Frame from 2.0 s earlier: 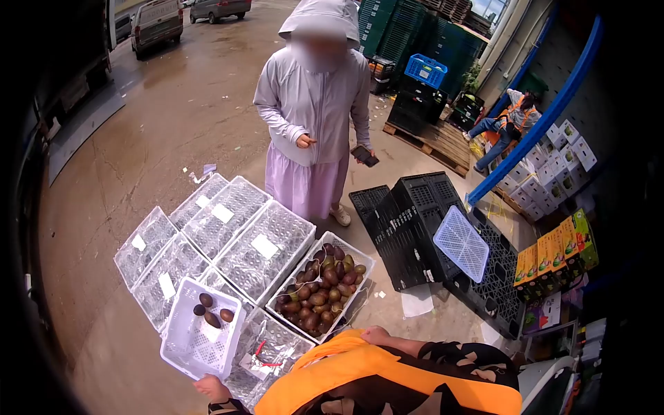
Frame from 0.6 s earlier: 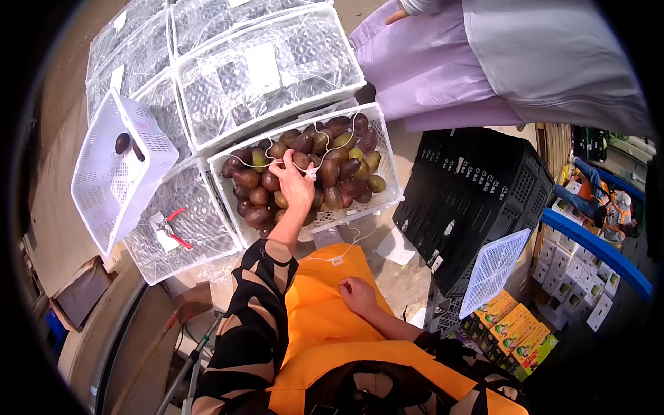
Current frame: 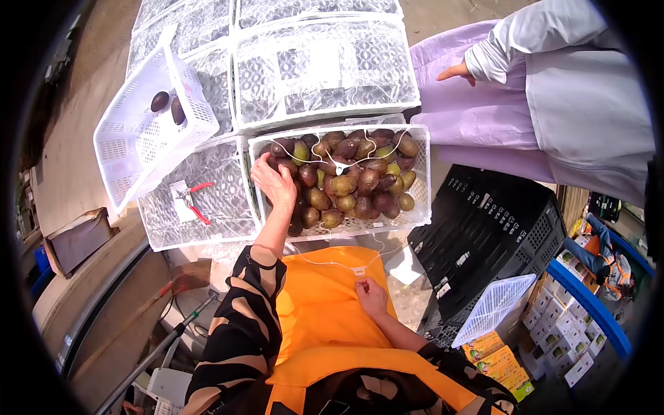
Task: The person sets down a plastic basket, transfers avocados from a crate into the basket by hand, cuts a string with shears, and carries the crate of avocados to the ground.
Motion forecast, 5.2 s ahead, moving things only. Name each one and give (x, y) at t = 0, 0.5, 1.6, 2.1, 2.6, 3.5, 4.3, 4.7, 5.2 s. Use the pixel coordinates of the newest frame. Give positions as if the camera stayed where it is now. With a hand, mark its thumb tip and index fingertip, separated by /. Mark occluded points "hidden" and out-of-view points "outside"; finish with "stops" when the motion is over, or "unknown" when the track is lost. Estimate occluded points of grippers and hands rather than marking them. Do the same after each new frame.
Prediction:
white crate of avocados: (340, 181) (340, 181) (340, 181) (340, 181) (340, 181) (341, 179) (338, 185) (338, 187) (361, 235)
left hand: (285, 165)/(271, 155) (362, 185)/(341, 161) (174, 114)/(170, 108) (286, 212)/(282, 196) (310, 220)/(303, 193) (303, 242)/(296, 247) (311, 264)/(317, 272) (306, 263)/(313, 273) (344, 319)/(355, 327)
right hand: (356, 285)/(358, 284) (351, 285)/(353, 283) (330, 285)/(334, 285) (345, 256)/(349, 253) (372, 172)/(392, 157) (381, 131)/(383, 133) (380, 160)/(385, 146) (371, 171)/(384, 166) (392, 228)/(404, 223)

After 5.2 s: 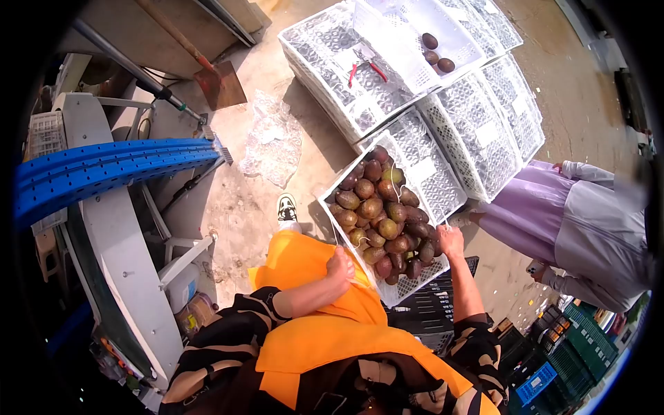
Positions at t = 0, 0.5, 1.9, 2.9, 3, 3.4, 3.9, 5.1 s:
white crate of avocados: (386, 218) (287, 207) (266, 182) (266, 182) (266, 182) (266, 182) (266, 182) (265, 190)
red-handled shears: (363, 68) (363, 68) (354, 86) (367, 190) (375, 194) (313, 194) (235, 178) (300, 180)
left hand: (338, 244)/(342, 258) (247, 245)/(247, 253) (344, 210)/(348, 211) (349, 209)/(349, 213) (341, 209)/(342, 213) (250, 236)/(253, 238) (243, 223)/(250, 226) (214, 193)/(212, 190)
right hand: (439, 226)/(439, 234) (278, 181)/(286, 188) (351, 108)/(370, 83) (357, 202)/(361, 197) (361, 205)/(364, 206) (309, 208)/(316, 206) (241, 182)/(241, 170) (298, 186)/(304, 181)

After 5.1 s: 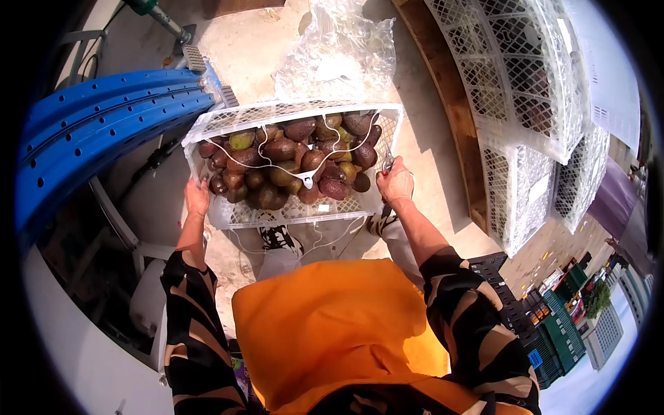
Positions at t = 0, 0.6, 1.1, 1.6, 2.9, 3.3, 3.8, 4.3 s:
white crate of avocados: (294, 163) (320, 252) (420, 360) (556, 325) (567, 298) (572, 278) (545, 243) (533, 230)
red-handled shears: (387, 166) (488, 261) (513, 409) (554, 389) (550, 358) (566, 335) (544, 283) (523, 271)
left hand: (205, 177)/(201, 170) (187, 331)/(180, 313) unknown
right hand: (381, 175)/(394, 168) (476, 274)/(490, 268) outside/(512, 411) (546, 395)/(551, 392) (549, 359)/(549, 359) (566, 335)/(565, 336) (543, 283)/(543, 285) (525, 267)/(523, 272)

